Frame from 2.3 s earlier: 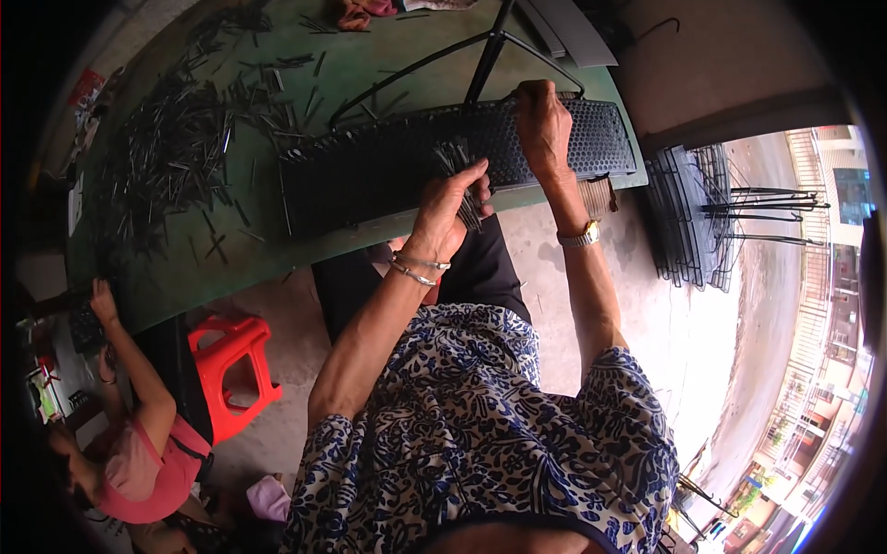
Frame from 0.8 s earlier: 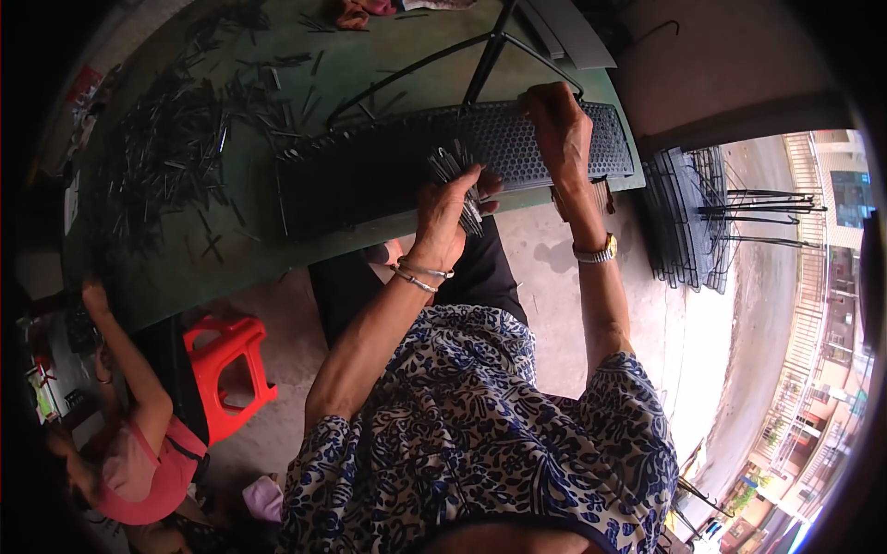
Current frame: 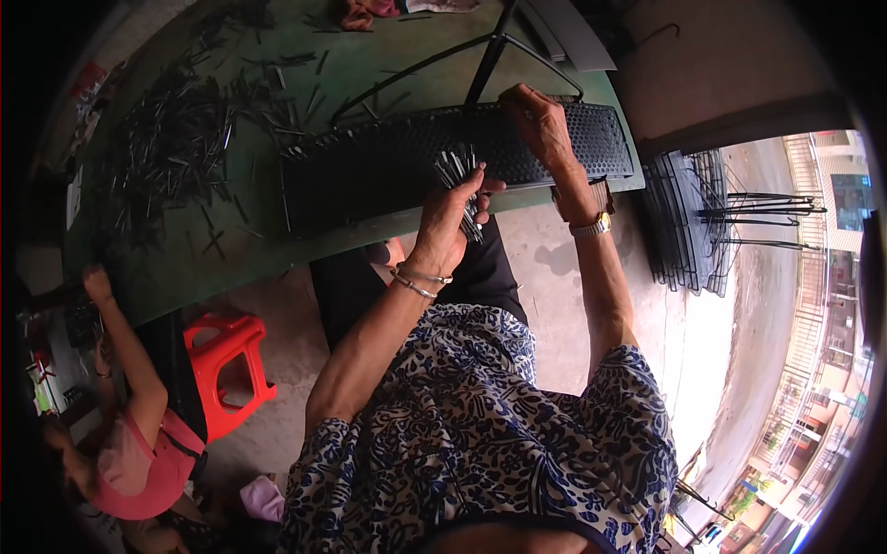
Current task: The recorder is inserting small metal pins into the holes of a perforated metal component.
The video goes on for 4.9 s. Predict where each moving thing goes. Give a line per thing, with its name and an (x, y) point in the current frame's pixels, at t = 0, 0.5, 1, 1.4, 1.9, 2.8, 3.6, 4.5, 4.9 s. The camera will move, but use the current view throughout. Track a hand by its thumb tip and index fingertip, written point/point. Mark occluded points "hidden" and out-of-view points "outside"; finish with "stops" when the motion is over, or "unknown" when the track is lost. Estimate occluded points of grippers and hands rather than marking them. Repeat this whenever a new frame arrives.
bunch of thin dark metal pins: (462, 188) (462, 184) (461, 184) (467, 186) (461, 185) (468, 183) (473, 186) (473, 184) (480, 183)
left hand: (481, 168)/(491, 168) (483, 168)/(486, 172) (485, 172)/(488, 174) (485, 170)/(490, 174) (481, 165)/(486, 170) (492, 171)/(494, 173) (498, 178)/(499, 179) (496, 172)/(502, 174) (498, 169)/(507, 171)
right hand: (511, 103)/(510, 99) (508, 109)/(508, 102) (494, 160)/(492, 165) (536, 99)/(537, 96) (511, 128)/(512, 123) (534, 94)/(537, 94) (529, 131)/(526, 130) (520, 135)/(522, 129) (563, 112)/(566, 114)

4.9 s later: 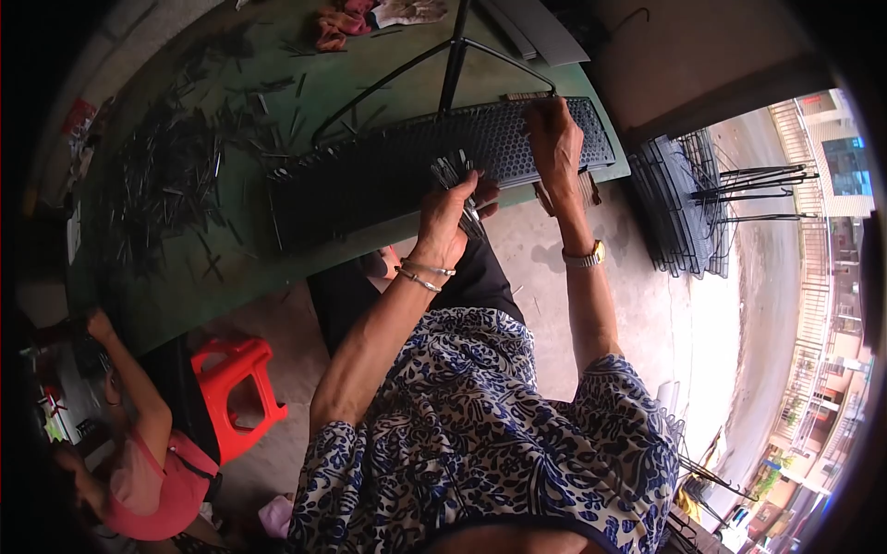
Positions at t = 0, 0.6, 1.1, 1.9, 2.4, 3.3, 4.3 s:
bunch of thin dark metal pins: (459, 187) (460, 186) (464, 190) (465, 191) (476, 203) (476, 208) (481, 213)
left hand: (474, 171)/(484, 172) (482, 170)/(486, 173) (482, 171)/(489, 173) (484, 171)/(488, 176) (490, 179)/(496, 184) (488, 182)/(495, 187) (495, 188)/(501, 193)
right hand: (533, 107)/(537, 109) (518, 93)/(521, 94) (506, 112)/(511, 109) (538, 104)/(535, 109) (527, 89)/(529, 85) stops

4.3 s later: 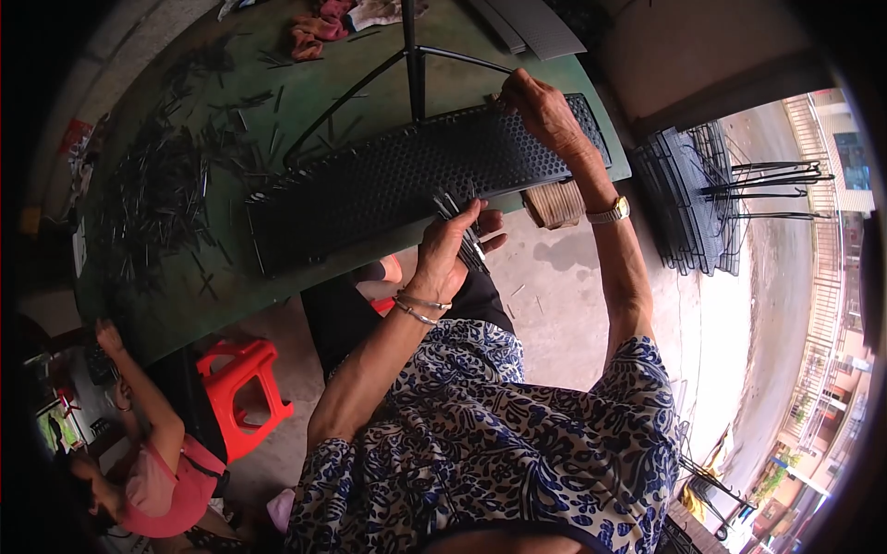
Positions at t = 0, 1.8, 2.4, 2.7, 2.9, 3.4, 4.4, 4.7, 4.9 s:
bunch of thin dark metal pins: (462, 229) (466, 237) (461, 239) (459, 236) (459, 235) (441, 236) (473, 225) (465, 215) (457, 208)
black perforated metal rack with rod frame: (417, 176) (417, 176) (417, 176) (417, 176) (417, 176) (422, 167) (389, 186) stops
left hand: (476, 202)/(483, 205) (482, 211)/(490, 215) (476, 213)/(485, 215) (474, 211)/(482, 213) (473, 209)/(481, 211) (455, 205)/(466, 209) (498, 203)/(502, 206) (488, 194)/(494, 195) (469, 177)/(479, 181)
right hand: (509, 91)/(511, 91) (509, 97)/(502, 92) (509, 98)/(501, 93) (507, 105)/(499, 98) (507, 104)/(500, 98) (587, 112)/(603, 110) (514, 188)/(519, 188) (501, 172)/(497, 166) (518, 123)/(520, 118)

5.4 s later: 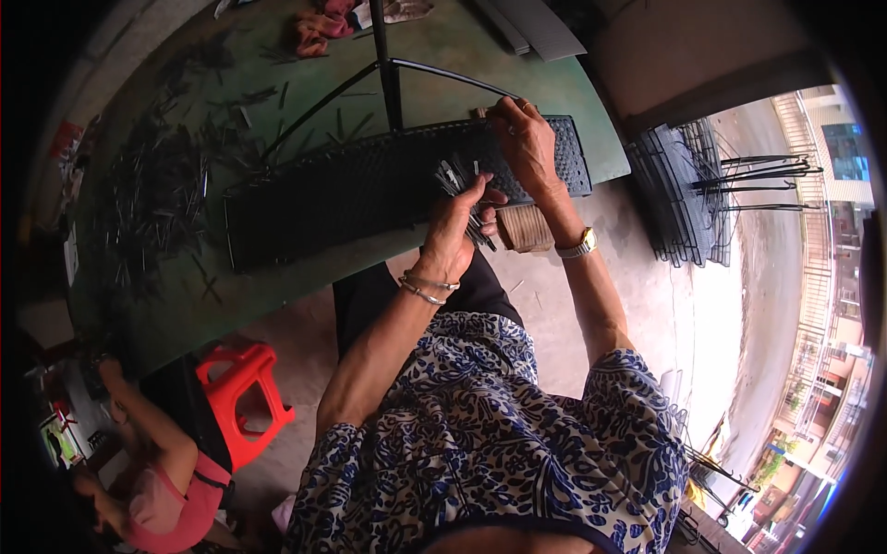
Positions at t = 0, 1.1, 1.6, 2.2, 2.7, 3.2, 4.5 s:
left hand: (483, 176)/(492, 178) (486, 173)/(492, 174) (493, 180)/(501, 191) (494, 183)/(504, 190) (496, 183)/(506, 186) (501, 182)/(505, 183) (507, 180)/(508, 181)
right hand: (495, 117)/(498, 113) (511, 144)/(510, 143) (520, 110)/(521, 110) (508, 116)/(509, 115) (504, 121)/(504, 112) (538, 133)/(532, 131) (513, 174)/(508, 168)

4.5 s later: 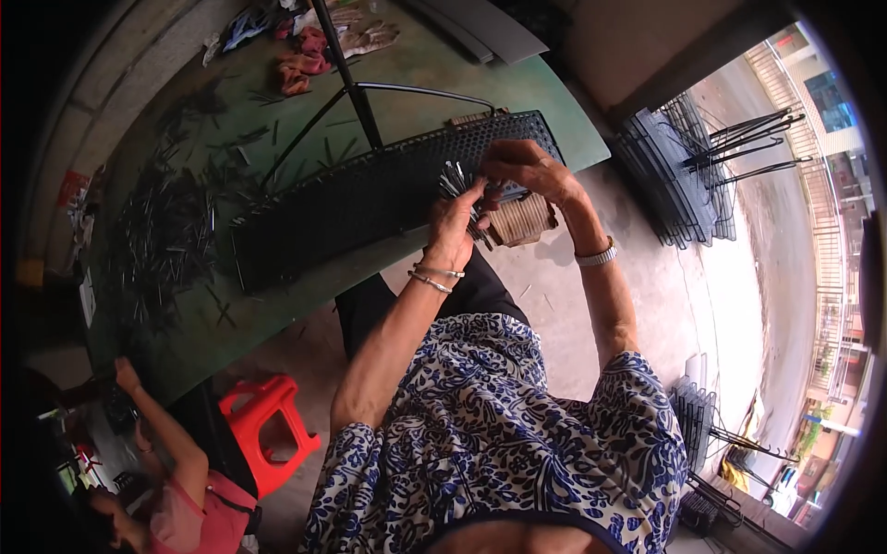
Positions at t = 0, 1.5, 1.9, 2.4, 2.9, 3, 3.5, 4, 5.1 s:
bunch of thin dark metal pins: (462, 198) (468, 200) (466, 194) (463, 193) (469, 192) (467, 192) (479, 188) (466, 166) (473, 175)
left hand: (484, 179)/(487, 181) (483, 177)/(492, 185) (478, 175)/(488, 180) (477, 175)/(488, 179) (485, 176)/(492, 178) (487, 175)/(492, 176) (492, 171)/(498, 176) (465, 134)/(476, 139) (483, 156)/(491, 162)
right hand: (489, 172)/(485, 169) (501, 114)/(498, 113) (498, 117)/(493, 112) (497, 113)/(494, 110) (493, 161)/(491, 153) (502, 153)/(498, 148) (509, 108)/(515, 108) (560, 144)/(523, 140) (530, 115)/(535, 117)

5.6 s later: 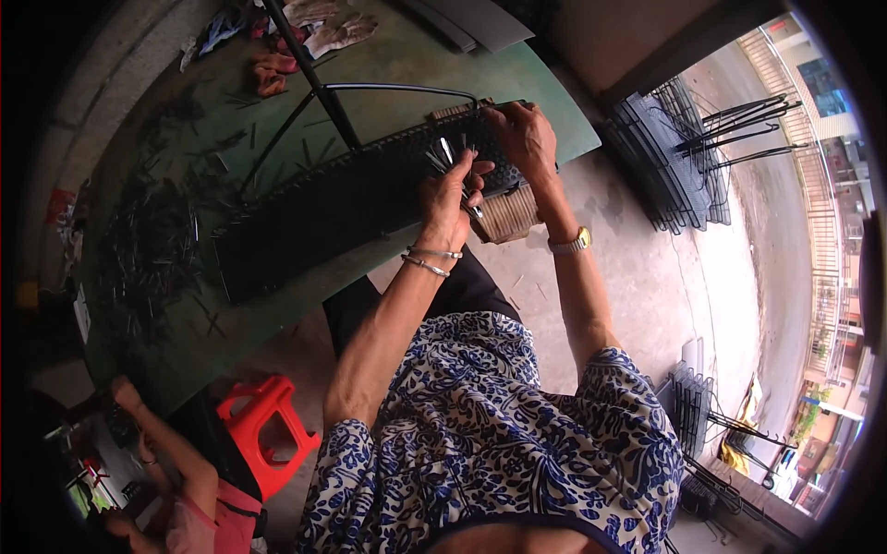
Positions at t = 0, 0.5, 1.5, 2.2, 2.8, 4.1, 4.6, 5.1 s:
bunch of thin dark metal pins: (455, 169) (457, 176) (472, 185) (473, 178) (479, 176) (478, 166) (489, 153) (492, 158)
left hand: (472, 149)/(478, 157) (475, 157)/(479, 162) (486, 163)/(498, 172) (487, 161)/(498, 167) (498, 160)/(502, 165) (498, 149)/(505, 159) (511, 146)/(513, 159) (517, 155)/(517, 164)
right hand: (494, 118)/(499, 115) (507, 135)/(504, 134) (510, 104)/(507, 100) (505, 105)/(507, 98) (539, 100)/(546, 99) (534, 124)/(534, 120) (527, 140)/(524, 136) (520, 160)/(525, 138)

